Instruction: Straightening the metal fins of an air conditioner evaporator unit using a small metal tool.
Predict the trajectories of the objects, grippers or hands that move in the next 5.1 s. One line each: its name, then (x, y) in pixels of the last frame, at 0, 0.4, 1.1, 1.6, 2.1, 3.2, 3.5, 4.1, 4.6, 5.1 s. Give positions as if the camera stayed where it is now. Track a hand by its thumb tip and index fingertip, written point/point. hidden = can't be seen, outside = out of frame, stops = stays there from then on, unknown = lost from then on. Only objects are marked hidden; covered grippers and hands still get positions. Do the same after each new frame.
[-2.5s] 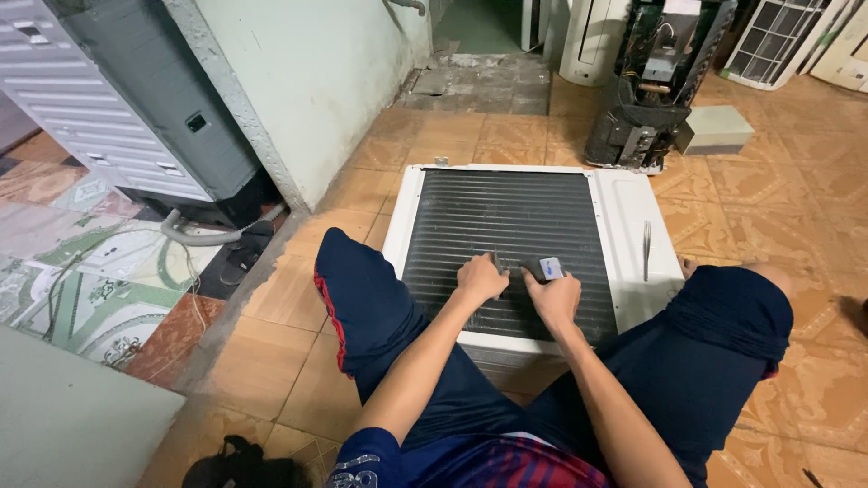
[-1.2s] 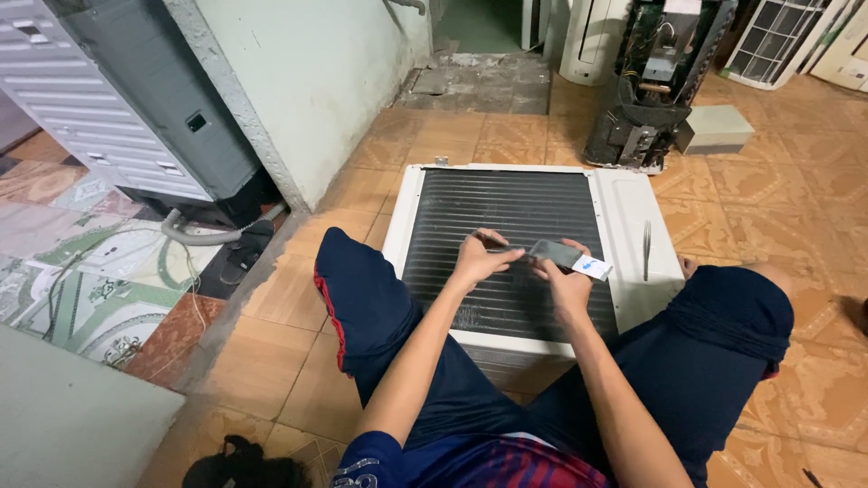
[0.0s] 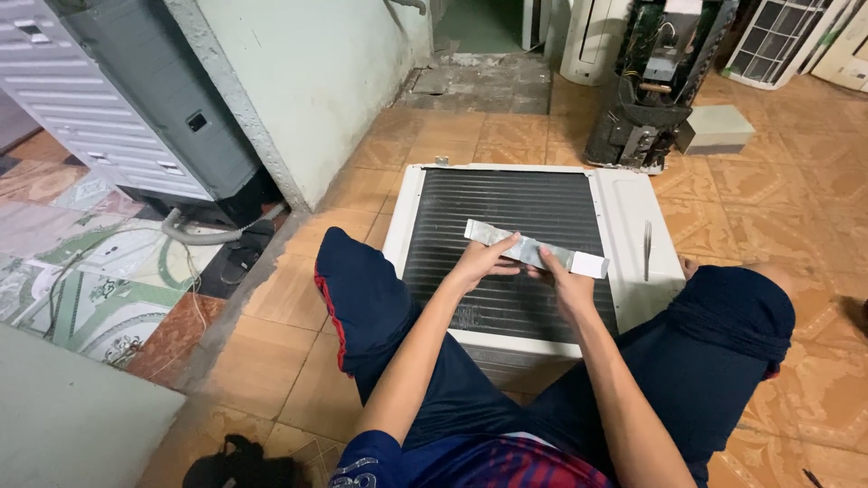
plain grey metal strip: (494, 237) (491, 238) (502, 246) (506, 251) stops
left hand: (520, 238)/(509, 236) (523, 242)/(506, 234) (521, 248)/(509, 256) (522, 252)/(513, 253) (527, 256)/(519, 256) stops
right hand: (526, 235)/(543, 246) (537, 244)/(544, 253) (520, 257)/(556, 252) (528, 263)/(548, 263) (530, 259)/(545, 267) (529, 260)/(553, 256) (530, 262)/(554, 258) (530, 262)/(547, 264) stops

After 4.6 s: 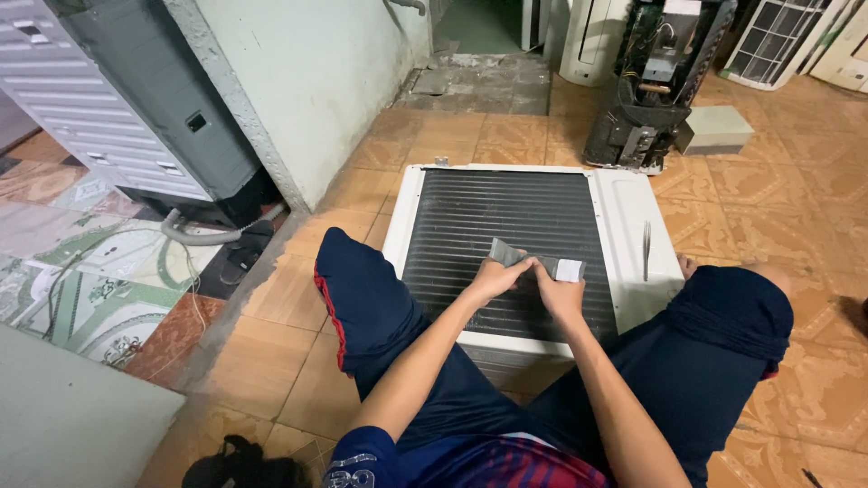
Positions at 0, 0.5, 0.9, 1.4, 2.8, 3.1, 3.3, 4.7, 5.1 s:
left hand: (533, 260)/(525, 256) (532, 260)/(524, 256) (532, 261)/(523, 256) (532, 260)/(524, 257) (519, 248)/(511, 256) (506, 258)/(490, 259) (502, 260)/(487, 262) (503, 265)/(494, 268) (502, 265)/(492, 268)

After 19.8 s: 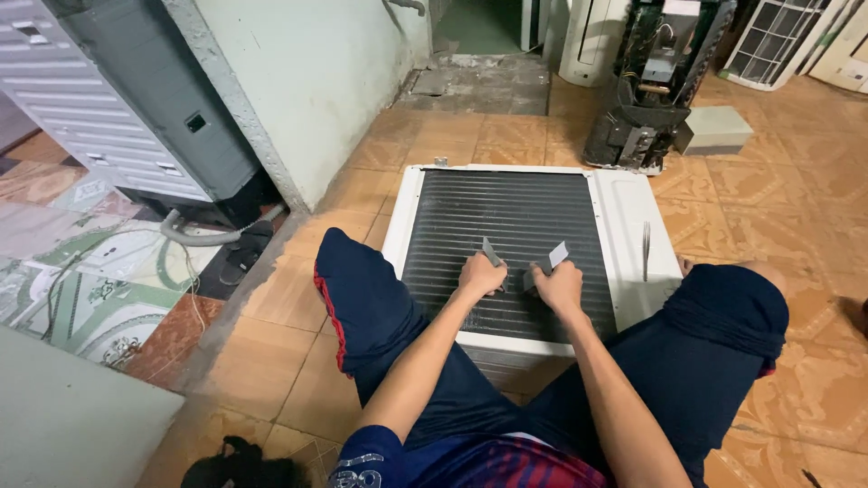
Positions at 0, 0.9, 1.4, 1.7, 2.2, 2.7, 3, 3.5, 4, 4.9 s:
plain grey metal strip: (492, 255) (497, 251) (506, 264) (503, 275) (502, 284) (498, 295) (497, 293) (497, 291) (497, 279) (500, 280)
metal strip with white label: (547, 266) (523, 294) (529, 286) (523, 295) (523, 310) (523, 313) (527, 314) (526, 315) stops
left hand: (501, 265)/(492, 270) (488, 259)/(499, 236) (490, 267)/(514, 246) (487, 274)/(510, 250) (489, 288)/(513, 262) (482, 302)/(510, 272) (487, 303)/(507, 268) (486, 281)/(509, 265) (489, 273)/(508, 254) (499, 295)/(506, 254)
right hand: (533, 268)/(547, 280) (530, 297)/(521, 284) (535, 296)/(522, 269) (531, 295)/(514, 279) (532, 305)/(513, 288) (542, 309)/(520, 292) (538, 305)/(519, 294) (524, 312)/(513, 294) (528, 314)/(509, 295) (499, 321)/(510, 299)

